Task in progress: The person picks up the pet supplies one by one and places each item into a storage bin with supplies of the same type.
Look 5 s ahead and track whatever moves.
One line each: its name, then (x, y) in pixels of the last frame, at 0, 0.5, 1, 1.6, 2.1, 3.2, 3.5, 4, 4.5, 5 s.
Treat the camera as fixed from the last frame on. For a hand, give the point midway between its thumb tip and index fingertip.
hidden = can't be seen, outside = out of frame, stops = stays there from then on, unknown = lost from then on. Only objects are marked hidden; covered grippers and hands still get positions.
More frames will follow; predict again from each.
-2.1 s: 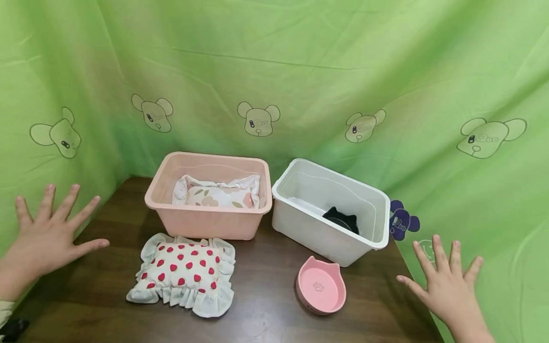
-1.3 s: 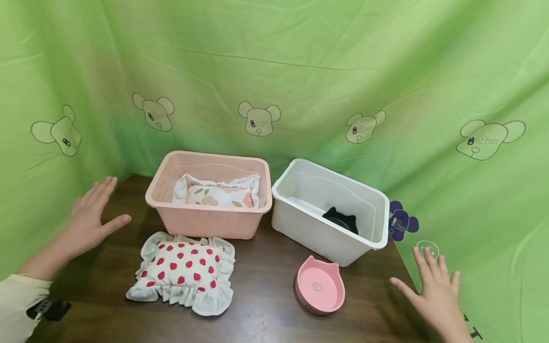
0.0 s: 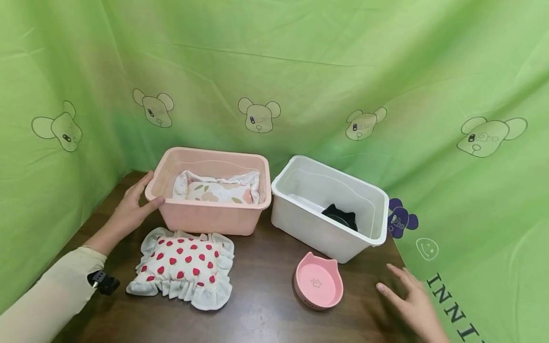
pink cat-shaped pet bowl: (318, 281) (318, 281) (318, 281) (318, 281) (319, 281) (320, 283) (322, 280) (325, 269) (325, 255) (332, 226)
right hand: (397, 275) (386, 279) (372, 273) (353, 268) (347, 267) (347, 264) (347, 260) (349, 248) (348, 234) (355, 202)

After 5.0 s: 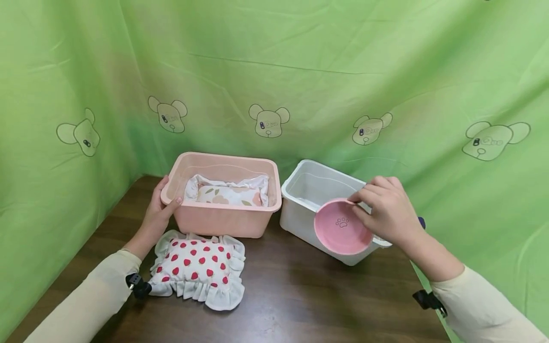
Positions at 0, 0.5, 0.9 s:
pink cat-shaped pet bowl: (343, 227) (349, 195) (342, 181)
right hand: (365, 204) (370, 173) (362, 162)

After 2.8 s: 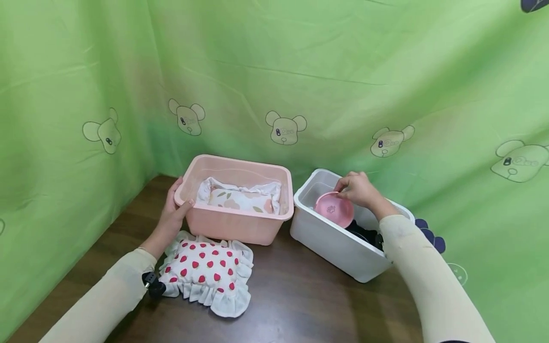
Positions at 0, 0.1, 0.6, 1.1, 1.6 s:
right hand: (349, 195) (347, 197) (344, 201) (347, 195) (356, 178)

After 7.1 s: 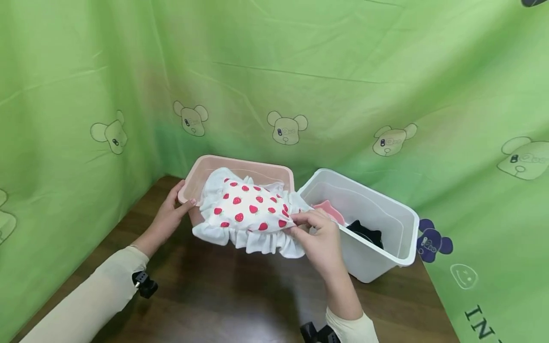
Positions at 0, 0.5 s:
ruffled strawberry-print pillow: (250, 210) (251, 181)
right hand: (302, 223) (303, 190)

